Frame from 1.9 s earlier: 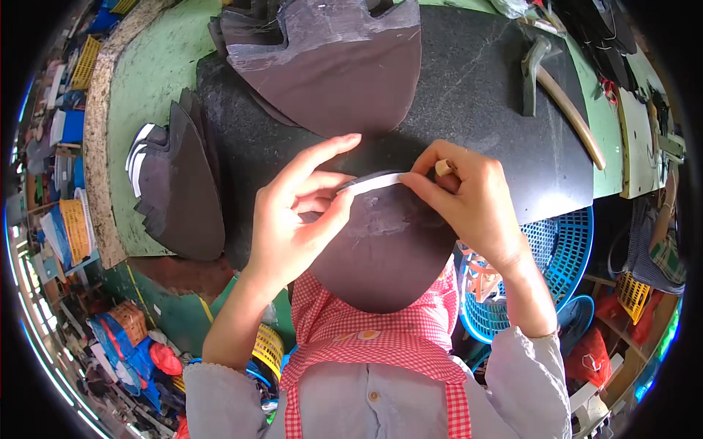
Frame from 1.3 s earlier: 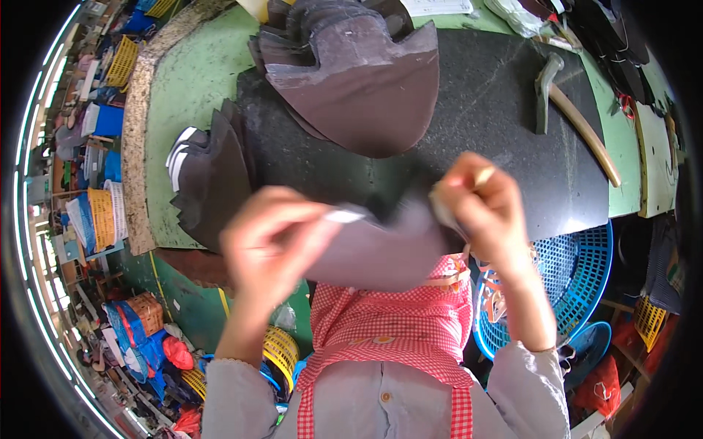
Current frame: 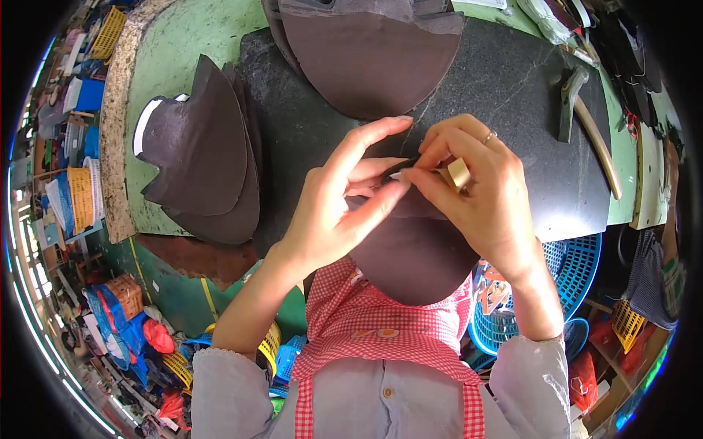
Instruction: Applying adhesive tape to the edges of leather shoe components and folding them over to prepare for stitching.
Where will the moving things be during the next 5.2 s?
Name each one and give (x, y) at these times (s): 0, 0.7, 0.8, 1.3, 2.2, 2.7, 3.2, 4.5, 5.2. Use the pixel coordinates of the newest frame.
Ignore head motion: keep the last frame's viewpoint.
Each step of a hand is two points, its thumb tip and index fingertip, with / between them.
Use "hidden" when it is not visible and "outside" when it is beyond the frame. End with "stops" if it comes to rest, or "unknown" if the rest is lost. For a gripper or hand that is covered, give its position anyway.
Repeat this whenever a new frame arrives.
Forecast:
brown leather shoe upper: (412, 239) (417, 232) (419, 237) (421, 236) (198, 138) (198, 138) (198, 138) hidden hidden
brown leather shoe upper: (371, 53) (371, 53) (371, 53) (371, 53) (402, 68) (418, 246) (420, 240) (195, 145) (195, 145)
brown leather shoe upper: hidden hidden hidden hidden hidden (352, 25) (352, 25) (352, 25) (388, 138)
white adhesive tape with tan backing: (455, 173) (491, 186) (498, 192) (498, 196) (574, 235) (460, 192) (501, 184) (545, 275) (557, 205)
left hand: (396, 189)/(396, 122) (413, 186)/(422, 137) (429, 189)/(433, 155) (434, 183)/(435, 169) (392, 31)/(386, 12) (399, 200)/(405, 135) (403, 187)/(402, 125) outside (366, 89)/(368, 81)
right hand: (417, 177)/(431, 166) (454, 175)/(468, 172) (459, 181)/(470, 178) (460, 186)/(470, 184) (549, 234)/(536, 224) (432, 198)/(445, 183) (472, 188)/(488, 174) (513, 293)/(518, 274) (537, 206)/(533, 192)

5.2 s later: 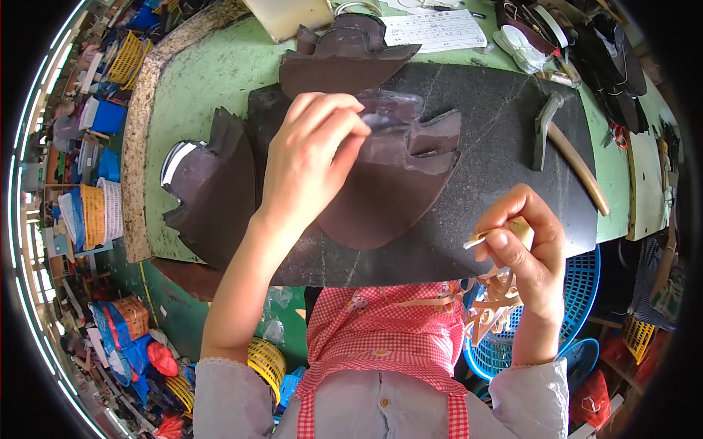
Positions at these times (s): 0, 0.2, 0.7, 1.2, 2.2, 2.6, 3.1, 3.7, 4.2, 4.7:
brown leather shoe upper: (379, 181) (396, 201) (396, 269) (393, 267) (220, 192) (218, 189) (218, 189) (218, 189) (218, 189) hidden
brown leather shoe upper: (437, 132) (382, 140) (382, 140) (382, 140) (382, 140) (428, 212) (401, 273) (409, 269) (408, 275) (223, 174)
white adhesive tape with tan backing: (512, 232) (522, 226) (426, 223) (455, 222) (512, 232) (515, 257) (444, 226) (479, 230) (466, 243) (512, 283)
left hand: (353, 142)/(353, 137) (353, 195)/(351, 197) (363, 227)/(368, 180) (369, 219)/(361, 169) (197, 164)/(156, 136) (393, 165)/(388, 141) (390, 232)/(394, 187) (390, 224)/(396, 184) (393, 233)/(398, 220) (313, 102)/(335, 60)
right hand: (490, 234)/(490, 222) (496, 230)/(495, 224) (394, 229)/(406, 216) (427, 226)/(444, 206) (524, 219)/(514, 220) (520, 256)/(504, 243) (409, 225)/(422, 216) (443, 224)/(452, 219) (442, 229)/(450, 225) (530, 262)/(529, 261)

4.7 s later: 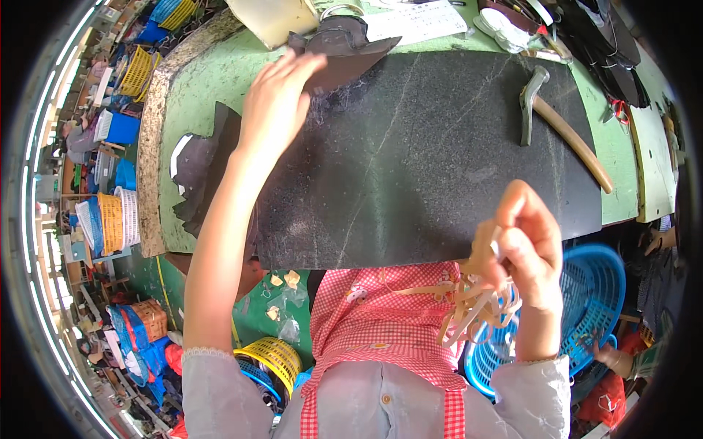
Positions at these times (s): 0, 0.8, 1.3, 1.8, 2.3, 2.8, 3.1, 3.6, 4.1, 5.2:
brown leather shoe upper: (343, 55) (375, 147) (383, 229) (393, 255) (396, 252) (391, 267) (381, 269) (228, 173) stops
brown leather shoe upper: hidden (350, 84) (361, 134) (361, 134) (361, 134) (361, 134) (361, 134) (365, 140) (405, 252) (413, 259)
white adhesive tape with tan backing: (492, 252) (583, 247) (523, 269) (413, 203) (461, 220) (461, 235) (469, 242) (572, 257) (463, 230) (482, 229)
left hand: (306, 100)/(321, 61) (334, 133)/(333, 110) (351, 202)/(351, 156) (368, 210)/(362, 150) (366, 206)/(363, 151) (392, 219)/(401, 206) (344, 220)/(346, 207) (334, 106)/(313, 83) (397, 216)/(405, 170) (419, 211)/(420, 200)
right hand: (507, 229)/(511, 231) (655, 232)/(635, 222) (532, 302)/(545, 256) (384, 201)/(393, 189) (420, 202)/(432, 198) (425, 226)/(430, 222) (453, 197)/(459, 199) (676, 238)/(656, 241) (423, 212)/(431, 203) (447, 218)/(460, 216)

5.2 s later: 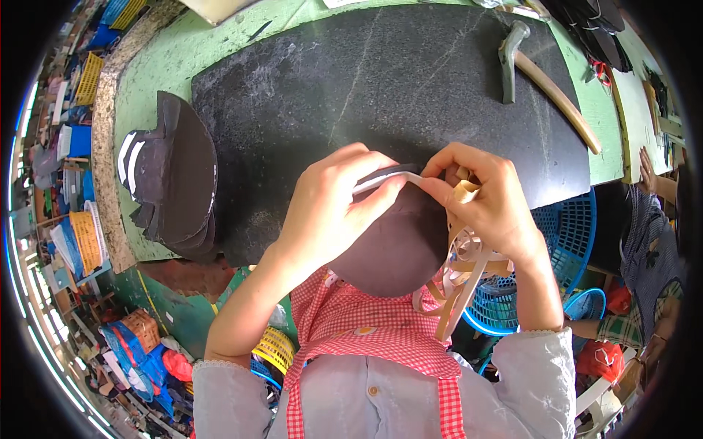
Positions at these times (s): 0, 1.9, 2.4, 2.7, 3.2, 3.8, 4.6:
brown leather shoe upper: (390, 236) (178, 169) (178, 169) (182, 184) (205, 216) (210, 216) (236, 115)
stack of brown leather shoe uppers: (178, 183) (178, 183) (178, 183) (178, 183) (178, 183) (173, 164) (234, 42)
white adhesive tape with tan backing: (465, 195) (618, 212) (277, 290) (263, 334) (268, 301) stops

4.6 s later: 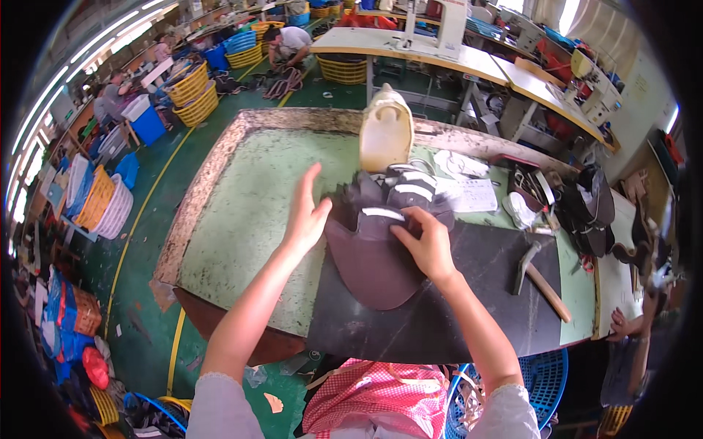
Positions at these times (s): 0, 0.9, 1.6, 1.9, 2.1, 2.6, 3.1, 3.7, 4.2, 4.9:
brown leather shoe upper: hidden (461, 268) (461, 268) (461, 268) (461, 268) (461, 268) (456, 283) (394, 389) (387, 371) (376, 363)
brown leather shoe upper: (376, 255) (401, 367) (388, 356) (388, 358) (390, 355) (364, 354) (275, 266) (284, 266) stops
stack of brown leather shoe uppers: (393, 209) (383, 229) stops
left hand: (331, 202)/(322, 170) (395, 358)/(398, 354) (376, 332)/(386, 327) (359, 349)/(375, 337) (360, 351)/(370, 335) (350, 329)/(348, 323) (292, 269)/(293, 253) (404, 360)/(414, 325) (391, 373)/(389, 365) (364, 336)/(378, 329)
right hand: (398, 227)/(407, 214) (417, 373)/(402, 367) (418, 344)/(404, 325) (428, 355)/(413, 337) (423, 341)/(424, 328) (411, 338)/(400, 327) (465, 261)/(469, 242) (415, 352)/(412, 354) (418, 384)/(405, 375) (414, 348)/(399, 329)

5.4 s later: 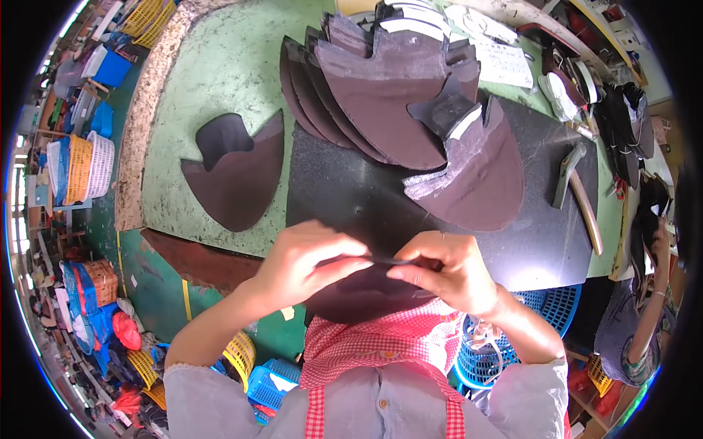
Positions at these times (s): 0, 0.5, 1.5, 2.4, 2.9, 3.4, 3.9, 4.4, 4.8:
brown leather shoe upper: (384, 97) (384, 97) (384, 97) (384, 97) (384, 97) (384, 97) (397, 95) (394, 272) (400, 293)
brown leather shoe upper: (472, 170) (429, 255) (406, 292) (393, 298) (398, 304) (377, 308) (233, 190) (230, 181) (230, 181)
brown leather shoe upper: (368, 291) (227, 187) (227, 187) (227, 187) (227, 187) (227, 187) hidden hidden hidden
left hand: (354, 265)/(353, 249) (410, 260)/(405, 210) (401, 318)/(386, 301) (366, 263)/(381, 252) (372, 285)/(374, 269) (357, 316)/(364, 319) (184, 162)/(180, 136) (395, 239)/(394, 220) (393, 301)/(392, 290)
right hand: (396, 277)/(397, 262) (431, 234)/(450, 212) (415, 306)/(428, 291) (436, 273)/(415, 248) (411, 290)/(418, 270) (403, 327)/(403, 306) (446, 97)/(453, 62) (435, 219)/(413, 198) (419, 277)/(417, 288)

